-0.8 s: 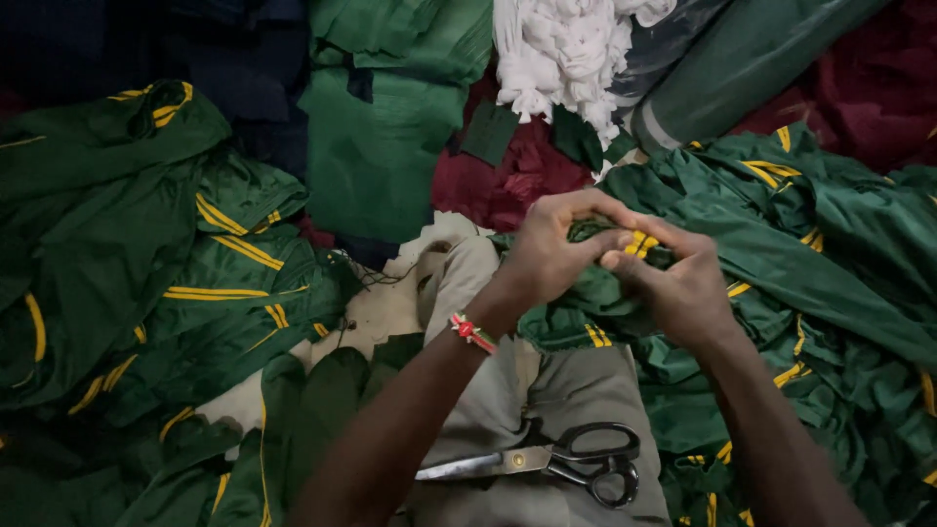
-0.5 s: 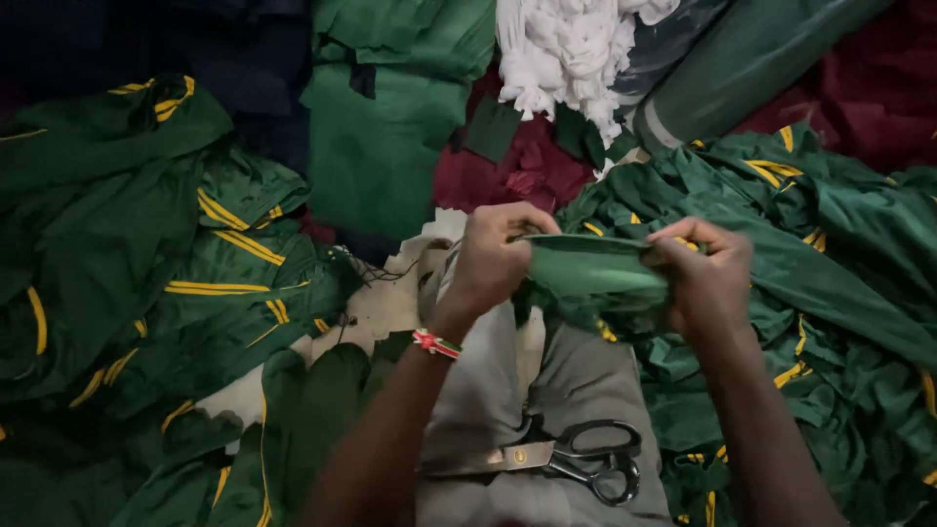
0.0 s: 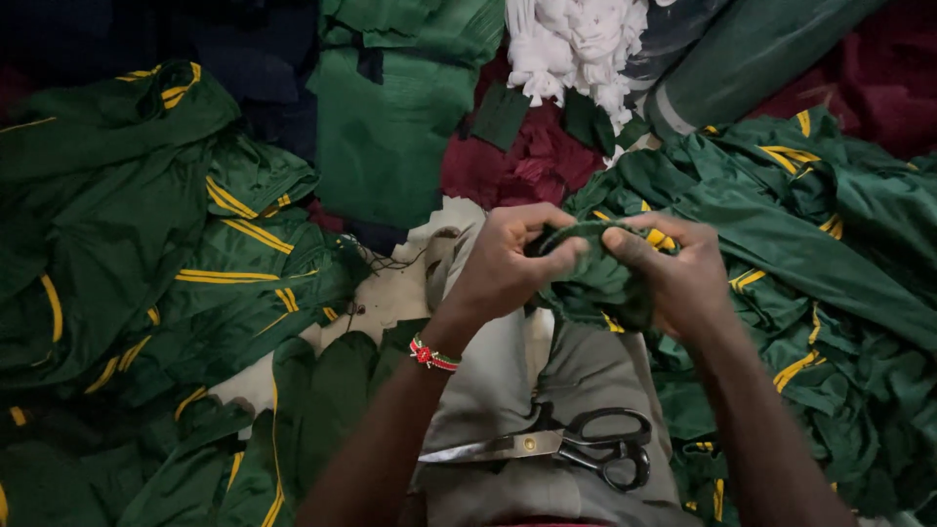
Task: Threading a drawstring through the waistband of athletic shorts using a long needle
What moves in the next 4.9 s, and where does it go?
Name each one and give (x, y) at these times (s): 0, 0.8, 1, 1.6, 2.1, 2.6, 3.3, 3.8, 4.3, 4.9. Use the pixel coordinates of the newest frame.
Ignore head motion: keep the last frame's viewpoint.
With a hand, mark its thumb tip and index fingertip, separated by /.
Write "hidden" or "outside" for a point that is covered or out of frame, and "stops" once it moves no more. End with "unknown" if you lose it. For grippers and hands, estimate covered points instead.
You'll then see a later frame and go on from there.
green shorts with yellow stripes: (597, 278) (554, 257) (498, 256) (499, 258) (517, 252) (528, 249) (611, 281) (642, 294) stops
left hand: (587, 244)/(594, 233) (488, 213)/(470, 245) (525, 258)/(507, 268) (462, 233)/(484, 208) (476, 227)/(500, 204) (491, 211)/(522, 192) (592, 280)/(571, 288) (625, 276)/(638, 250) (593, 272)/(612, 274) (608, 275)/(615, 275)
right hand: (609, 240)/(612, 223) (627, 245)/(629, 243) (516, 304)/(521, 302) (543, 369)/(545, 344) (529, 396)/(539, 372) (519, 412)/(527, 390) (724, 309)/(726, 296) (739, 340)/(746, 326) stops

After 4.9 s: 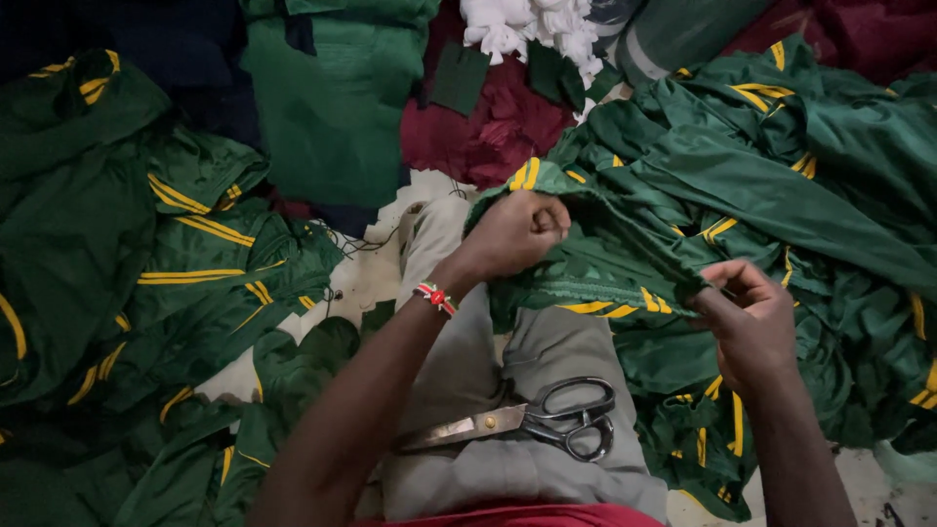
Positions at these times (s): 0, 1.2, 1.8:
green shorts with yellow stripes: (597, 256) (560, 233) (548, 244)
left hand: (558, 236)/(564, 236) (507, 156)/(509, 141) (523, 182)/(533, 168)
right hand: (695, 292)/(700, 283) (560, 169)/(570, 158) (523, 198)/(526, 152)

